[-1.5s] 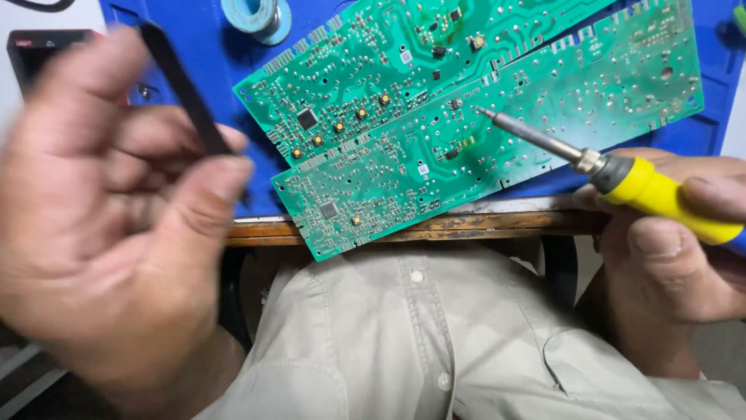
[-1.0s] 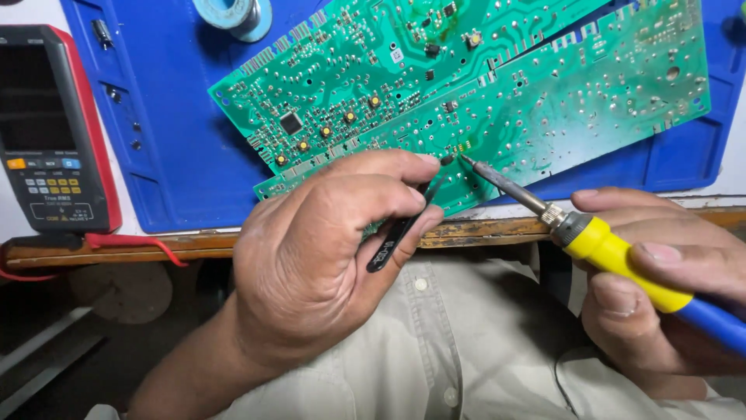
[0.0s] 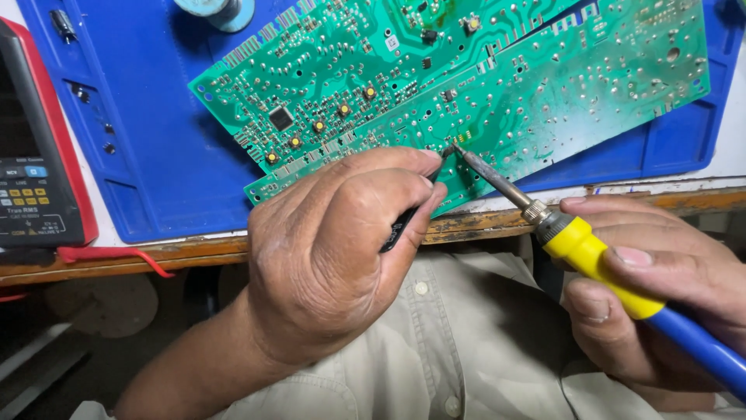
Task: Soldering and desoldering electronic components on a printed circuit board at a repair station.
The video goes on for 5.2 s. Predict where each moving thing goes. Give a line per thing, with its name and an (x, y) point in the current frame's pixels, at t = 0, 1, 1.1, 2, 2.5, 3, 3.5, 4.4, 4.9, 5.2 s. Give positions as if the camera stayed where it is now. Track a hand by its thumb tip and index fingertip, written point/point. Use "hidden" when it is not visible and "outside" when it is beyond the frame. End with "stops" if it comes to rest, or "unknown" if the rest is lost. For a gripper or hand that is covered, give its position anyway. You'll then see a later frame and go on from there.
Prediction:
yellow and blue soldering iron: (575, 244) (576, 253) (576, 249) (573, 251) (574, 252) (576, 254) (572, 248) (574, 254) (545, 271) (517, 276)
black tweezers: (407, 217) (409, 211) (409, 212) (440, 201) (426, 195) (423, 195) (421, 194) (417, 196) (415, 175) (414, 175)
left hand: (438, 189)/(419, 189) (435, 184)/(422, 183) (436, 184)/(424, 184) (415, 157)/(444, 168) (444, 166)/(437, 160) (444, 168)/(435, 162) (444, 169)/(437, 161) (440, 171)/(433, 160) (441, 166)/(431, 151) (438, 165)/(431, 150)
right hand: (596, 291)/(620, 258) (593, 307)/(605, 260) (592, 305)/(601, 258) (590, 306)/(603, 256) (592, 308)/(612, 262) (599, 311)/(620, 266) (599, 306)/(619, 258) (595, 311)/(616, 266) (558, 326)/(578, 288) (503, 320)/(531, 294)

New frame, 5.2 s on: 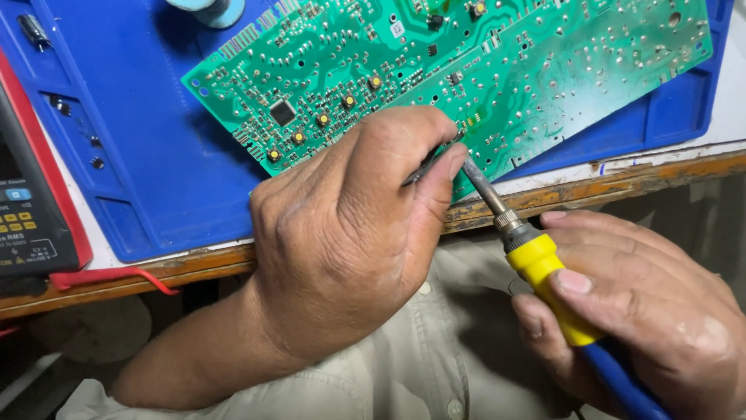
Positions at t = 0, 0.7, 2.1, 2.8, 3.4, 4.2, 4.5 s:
yellow and blue soldering iron: (535, 259) (524, 262) (534, 256) (534, 249) (552, 265) (543, 256) (541, 256)
black tweezers: (428, 162) (431, 162) outside (70, 33) (383, 206) (371, 191) (377, 189)
light blue solder wire spool: (207, 6) (207, 6) (207, 6) outside (418, 163) (403, 150) (408, 149)
left hand: (451, 149)/(444, 134) (454, 148)/(444, 129) (73, 73)/(78, 26) outside (436, 176)/(427, 128) (419, 162)/(409, 117) (425, 161)/(415, 116)
right hand: (524, 305)/(553, 275) (514, 311)/(548, 279) (528, 294)/(553, 264) (527, 292)/(556, 256) (549, 313)/(573, 280) (542, 305)/(564, 271) (536, 301)/(561, 265)

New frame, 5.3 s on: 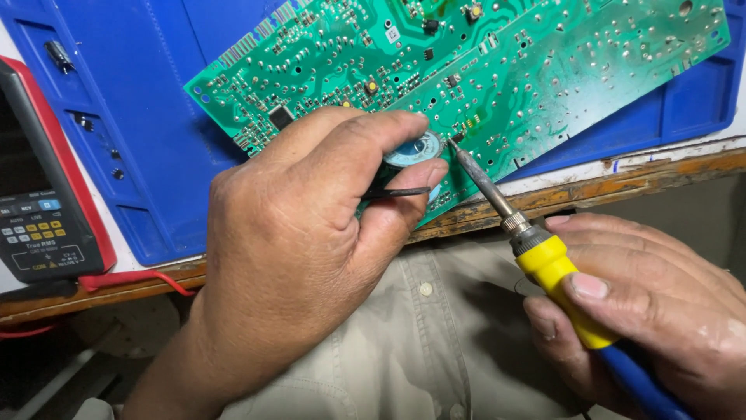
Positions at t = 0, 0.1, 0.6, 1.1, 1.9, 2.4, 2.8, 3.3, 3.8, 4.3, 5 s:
yellow and blue soldering iron: (544, 259) (540, 258) (541, 266) (567, 254) (590, 232) (588, 231) (586, 228) (587, 233) (586, 254) (545, 264) (532, 263)
black tweezers: (388, 192) (390, 191) (392, 192) (391, 190) (420, 171) (427, 173) (424, 174) (400, 180) (398, 192) (402, 189) (423, 159)
light blue solder wire spool: (415, 155) (417, 154) (419, 154) (421, 149) (449, 131) (455, 134) (453, 135) (431, 140) (421, 150) (418, 152) (430, 142)
left hand: (427, 164)/(419, 125) (426, 165)/(421, 122) (429, 165)/(424, 123) (436, 158)/(428, 118) (453, 144)/(450, 116) (461, 142)/(456, 115) (459, 143)/(450, 115) (439, 149)/(433, 113) (436, 158)/(427, 120) (437, 156)/(421, 122) (449, 148)/(430, 127)
right hand: (540, 305)/(565, 269) (540, 305)/(563, 266) (534, 313)/(558, 280) (573, 307)/(600, 268) (610, 292)/(636, 241) (609, 297)/(631, 237) (611, 293)/(631, 229) (606, 296)/(629, 238) (607, 321)/(631, 272) (547, 316)/(569, 275) (531, 306)/(542, 278)

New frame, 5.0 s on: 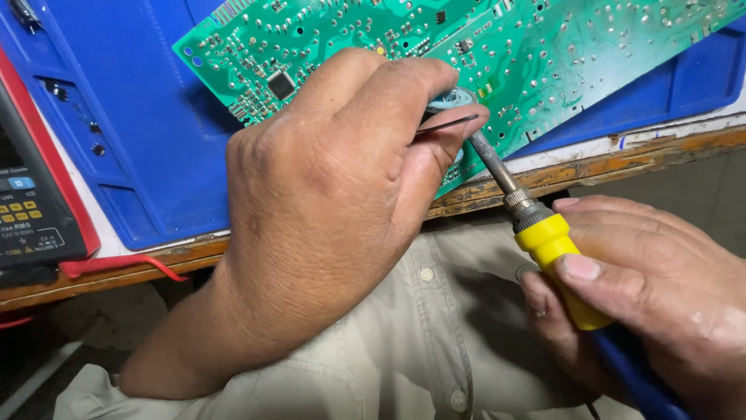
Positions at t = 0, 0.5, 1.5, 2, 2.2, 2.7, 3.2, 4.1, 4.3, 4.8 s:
yellow and blue soldering iron: (545, 238) (540, 246) (538, 240) (544, 238) (545, 236) (551, 237) (586, 219) (598, 209) (595, 207) (608, 201)
black tweezers: (436, 127) (431, 130) (431, 133) (331, 179) (116, 158) (83, 130) (427, 196) (438, 171) (436, 170) (453, 152)
light blue solder wire spool: (449, 103) (446, 104) (445, 106) (374, 124) (147, 88) (91, 50) stops
left hand: (464, 115)/(445, 91) (456, 117)/(443, 90) (459, 116)/(442, 92) (395, 129)/(383, 82) (228, 88)/(192, 57) (286, 152)/(278, 96) (440, 159)/(474, 127) (487, 132)/(465, 128) (486, 132)/(467, 127) (495, 117)/(482, 113)
right hand: (541, 283)/(561, 251) (534, 303)/(558, 260) (525, 289)/(554, 250) (538, 284)/(558, 251) (538, 284)/(560, 242) (548, 285)/(570, 249) (594, 273)/(624, 226) (613, 274)/(636, 215) (616, 272)/(639, 205) (620, 259)/(650, 235)

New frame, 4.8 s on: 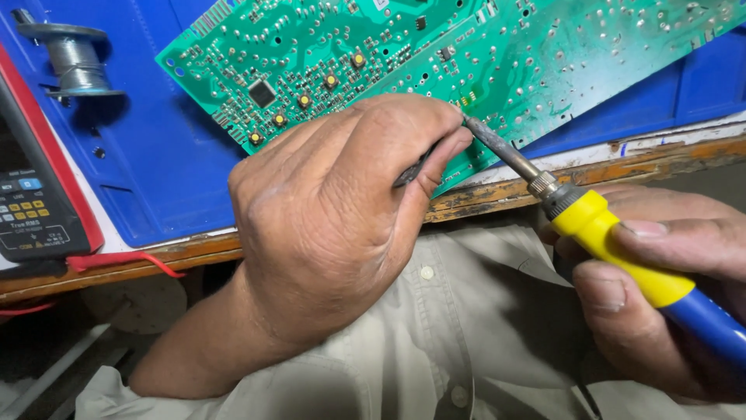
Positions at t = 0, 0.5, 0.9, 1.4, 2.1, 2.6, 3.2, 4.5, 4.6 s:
yellow and blue soldering iron: (585, 217) (560, 241) (546, 248) (530, 249) (564, 241) (576, 234) (580, 231) (653, 232) (664, 209)
black tweezers: (417, 166) (430, 140) (425, 134) (425, 136) (420, 140) (414, 149) (412, 156) (368, 146) (359, 135)
left hand: (458, 131)/(446, 127) (464, 118)/(462, 110) (458, 120)/(456, 113) (456, 123)/(457, 117) (458, 124)/(454, 115) (459, 126)/(453, 117) (464, 125)/(457, 116) (440, 107)/(435, 89) (429, 89)/(424, 70)
right hand: (596, 277)/(624, 254) (571, 305)/(595, 263) (554, 310)/(573, 266) (532, 300)/(538, 267) (567, 302)/(599, 264) (585, 295)/(618, 260) (594, 301)/(622, 248) (688, 310)/(727, 250) (700, 289)/(737, 226)

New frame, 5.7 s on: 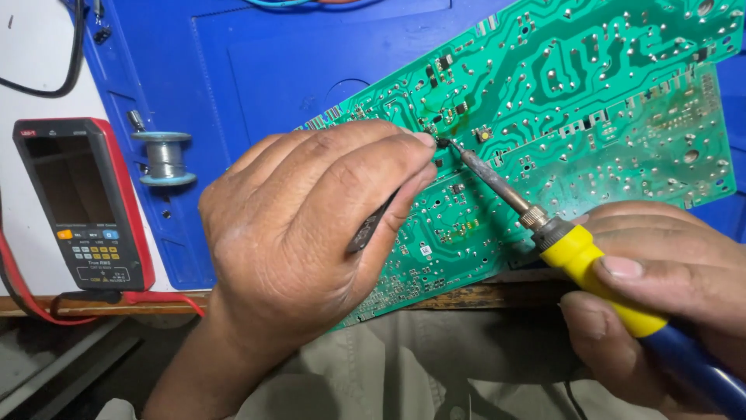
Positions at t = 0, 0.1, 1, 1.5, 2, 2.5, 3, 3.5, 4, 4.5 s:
yellow and blue soldering iron: (571, 251) (564, 250) (565, 246) (561, 245) (568, 241) (570, 239) (565, 237) stops
black tweezers: (375, 218) (377, 216) (413, 207) (400, 212) (397, 214) (399, 213) (404, 217) stops
small black electronic component: (443, 142) (440, 144) hidden hidden (449, 125) stops
left hand: (425, 163)/(422, 155) (427, 164)/(422, 156) (451, 155)/(449, 147) (445, 159)/(445, 146) (442, 157)/(444, 147) (442, 157)/(445, 146) (444, 160)/(445, 146) (445, 158)/(445, 146) (440, 156)/(445, 146) (438, 156)/(444, 145)
right hand: (585, 312)/(604, 263) (577, 315)/(597, 266) (574, 307)/(604, 259) (572, 301)/(598, 257) (581, 304)/(612, 261) (579, 300)/(611, 258) (574, 295)/(608, 251) (573, 295)/(601, 250) stops

